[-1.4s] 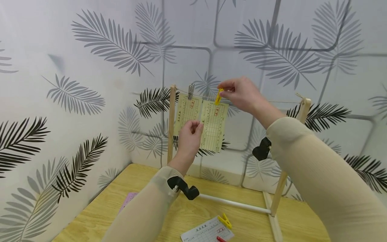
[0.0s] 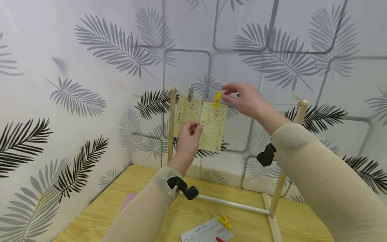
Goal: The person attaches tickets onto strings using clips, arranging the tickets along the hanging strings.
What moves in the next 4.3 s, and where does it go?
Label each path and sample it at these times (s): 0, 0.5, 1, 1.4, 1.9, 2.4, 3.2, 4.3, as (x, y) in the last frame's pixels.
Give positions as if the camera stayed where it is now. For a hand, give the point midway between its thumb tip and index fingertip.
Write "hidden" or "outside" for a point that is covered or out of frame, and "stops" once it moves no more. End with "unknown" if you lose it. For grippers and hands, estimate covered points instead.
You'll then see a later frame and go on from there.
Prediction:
left hand: (202, 125) (203, 125) (201, 129) (200, 138) (196, 153) (198, 171) (203, 191) (204, 208)
right hand: (220, 95) (229, 99) (238, 112) (238, 134) (238, 162) (237, 181) (233, 198) (228, 213)

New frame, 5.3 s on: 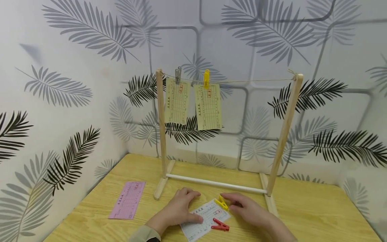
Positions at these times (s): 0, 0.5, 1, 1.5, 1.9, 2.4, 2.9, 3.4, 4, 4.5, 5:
white paper ticket: (204, 220) (205, 219) (203, 212) (202, 210) (200, 208) (201, 210) (198, 207) (197, 203) (196, 202) (196, 202) (197, 198)
yellow clothespin: (222, 203) (222, 204) (226, 204) (228, 204) (230, 205) (232, 206) (232, 206) (232, 206) (232, 204) (233, 205) (233, 200)
left hand: (203, 199) (203, 202) (200, 199) (198, 200) (196, 200) (197, 201) (196, 198) (195, 194) (193, 192) (192, 191) (192, 186)
right hand: (223, 194) (221, 198) (225, 198) (227, 200) (229, 197) (229, 199) (232, 201) (233, 200) (233, 197) (234, 196) (234, 192)

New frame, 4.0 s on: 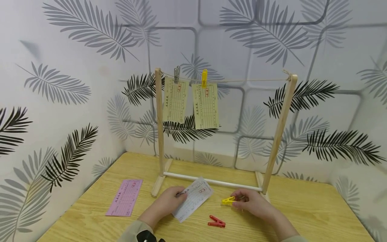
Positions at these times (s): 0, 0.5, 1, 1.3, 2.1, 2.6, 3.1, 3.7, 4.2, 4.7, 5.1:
white paper ticket: (193, 199) (193, 199) (195, 195) (195, 192) (200, 179) (205, 169) (212, 154) (219, 144) (224, 136) (226, 129) (227, 124)
yellow clothespin: (229, 201) (229, 202) (230, 197) (231, 193) (242, 171) (250, 149) (253, 126) (258, 100) (253, 82) (248, 73) (241, 70)
left hand: (190, 190) (189, 189) (189, 184) (189, 180) (193, 171) (197, 160) (203, 149) (210, 140) (214, 133) (216, 127) (218, 123)
right hand: (229, 195) (230, 194) (230, 190) (231, 186) (242, 165) (249, 145) (251, 123) (254, 96) (250, 81) (245, 71) (239, 69)

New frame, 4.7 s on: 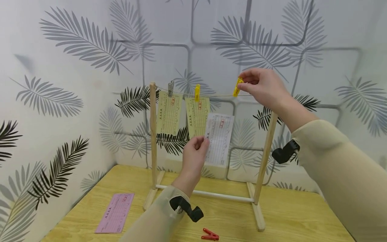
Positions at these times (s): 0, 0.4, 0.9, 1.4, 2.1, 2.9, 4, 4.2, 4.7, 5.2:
white paper ticket: (218, 139) (219, 135) (221, 131) (221, 126) (222, 124) stops
yellow clothespin: (238, 87) (231, 84) (228, 85) (228, 86) (227, 89) (226, 93) stops
left hand: (209, 138) (210, 134) (212, 131) (212, 127) stops
right hand: (235, 86) (229, 83) (226, 83) (226, 84) (224, 87) (223, 90) stops

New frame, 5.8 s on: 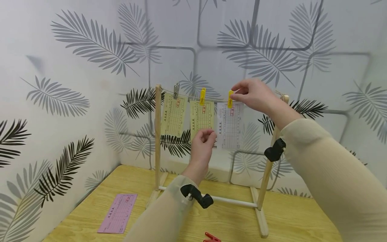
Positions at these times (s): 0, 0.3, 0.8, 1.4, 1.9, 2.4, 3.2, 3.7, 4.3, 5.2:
left hand: (215, 131) (211, 131) (209, 132) (202, 136) (194, 143) (188, 151) (181, 161) (175, 164) (166, 170) (148, 177)
right hand: (229, 96) (230, 95) (231, 95) (238, 101) (239, 127) (236, 154) (228, 183) (224, 194) (220, 205) (218, 214)

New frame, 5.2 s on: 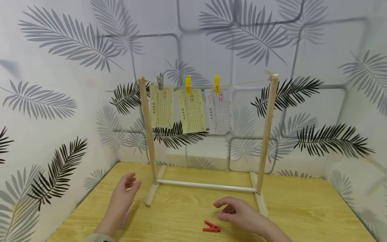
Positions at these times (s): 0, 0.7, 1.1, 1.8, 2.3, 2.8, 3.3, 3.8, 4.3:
pink paper ticket: (125, 219) (125, 219) (125, 219) (123, 209) (124, 206) (125, 204) (122, 204) stops
left hand: (144, 172) (131, 182) (126, 188) (125, 195) (128, 195) (128, 192) (124, 192) stops
right hand: (215, 203) (215, 208) (214, 210) (213, 211) (213, 211) (213, 210) (213, 208) (213, 210) (211, 216)

